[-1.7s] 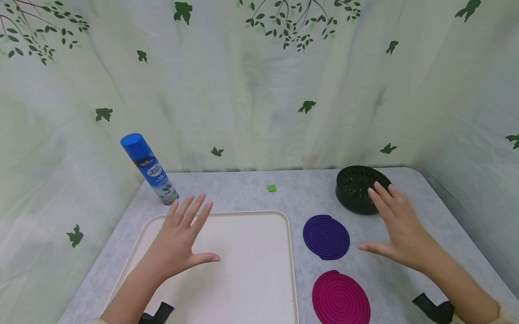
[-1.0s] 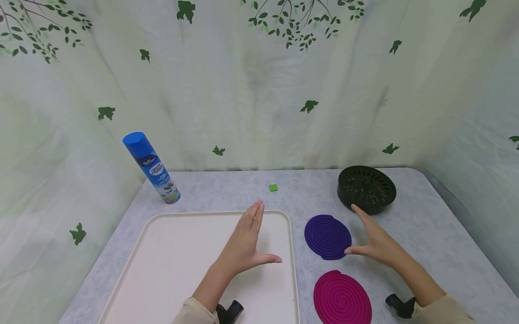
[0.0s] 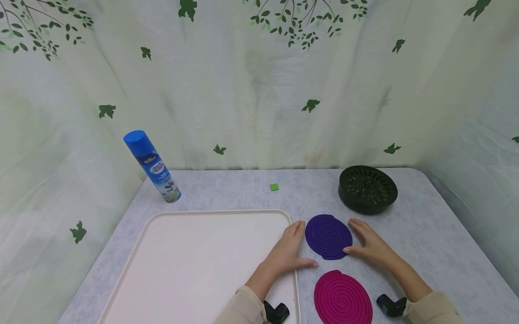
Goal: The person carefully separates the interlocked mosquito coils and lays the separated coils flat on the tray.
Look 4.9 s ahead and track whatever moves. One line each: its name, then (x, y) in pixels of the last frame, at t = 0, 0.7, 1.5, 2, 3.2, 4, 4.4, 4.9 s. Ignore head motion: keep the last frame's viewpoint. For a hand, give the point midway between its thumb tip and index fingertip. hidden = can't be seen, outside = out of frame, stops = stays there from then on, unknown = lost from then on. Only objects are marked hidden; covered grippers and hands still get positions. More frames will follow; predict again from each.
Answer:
purple mosquito coil: (328, 237) (328, 237) (329, 231) (310, 228) (291, 238) stops
purple mosquito coil: (329, 238) (329, 238) (331, 232) (312, 229) (293, 239) stops
left hand: (303, 241) (305, 240) (305, 234) (277, 217) (262, 225) stops
right hand: (338, 235) (334, 235) (338, 221) (325, 219) (305, 228) (305, 229) (301, 232) (301, 231)

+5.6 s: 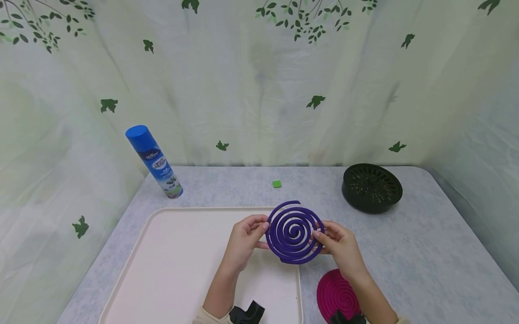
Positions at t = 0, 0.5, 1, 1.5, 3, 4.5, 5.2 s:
purple mosquito coil: (294, 231) (292, 232) (291, 231) (291, 231) (187, 236) (188, 242) (188, 242)
purple mosquito coil: (296, 235) (296, 236) (295, 237) (295, 241) (260, 235) (251, 234) (251, 234)
left hand: (263, 223) (262, 222) (261, 221) (261, 221) (159, 225) (201, 233) (301, 294)
right hand: (305, 229) (304, 231) (303, 231) (301, 232) (265, 224) (289, 234) (344, 283)

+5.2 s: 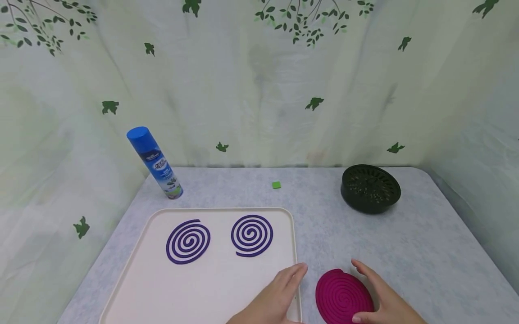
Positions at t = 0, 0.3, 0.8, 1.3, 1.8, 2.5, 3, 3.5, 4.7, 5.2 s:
magenta mosquito coil: (344, 298) (344, 298) (341, 297) (343, 296) (332, 275) (302, 252) (296, 242) (293, 240) (285, 242) (286, 244)
magenta mosquito coil: (345, 299) (345, 299) (342, 298) (344, 297) (333, 276) (305, 253) (298, 244) (295, 241) (288, 243) (290, 246)
left hand: (300, 294) (315, 299) (316, 294) (321, 300) (310, 261) (279, 236) (270, 231) (266, 228) (262, 227) (261, 227)
right hand: (342, 283) (347, 295) (346, 298) (348, 289) (351, 258) (325, 237) (315, 229) (310, 227) (306, 237) (305, 239)

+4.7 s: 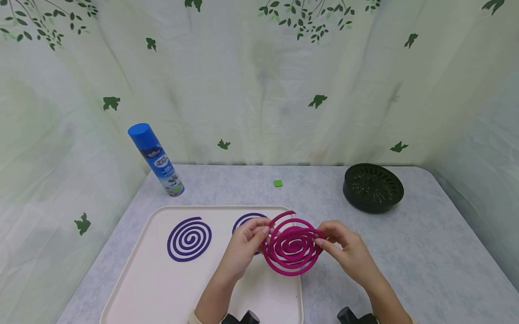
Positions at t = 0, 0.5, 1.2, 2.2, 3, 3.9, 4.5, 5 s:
magenta mosquito coil: (291, 245) (291, 245) (289, 253) (283, 256) (283, 245) (279, 253) (280, 247) (279, 242)
magenta mosquito coil: (294, 246) (295, 247) (292, 254) (287, 259) (285, 251) (282, 259) (281, 254) (281, 254)
left hand: (264, 226) (263, 226) (269, 235) (264, 239) (262, 231) (263, 238) (260, 235) (255, 230)
right hand: (308, 237) (307, 239) (302, 245) (297, 251) (295, 247) (293, 253) stops

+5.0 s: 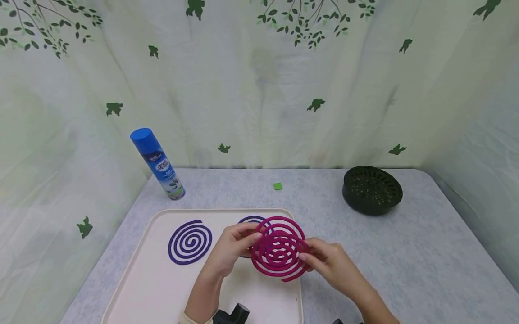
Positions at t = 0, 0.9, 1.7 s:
magenta mosquito coil: (278, 243) (231, 236) (170, 287)
magenta mosquito coil: (281, 255) (286, 253) (263, 288)
left hand: (255, 232) (204, 223) (149, 271)
right hand: (291, 252) (299, 242) (269, 275)

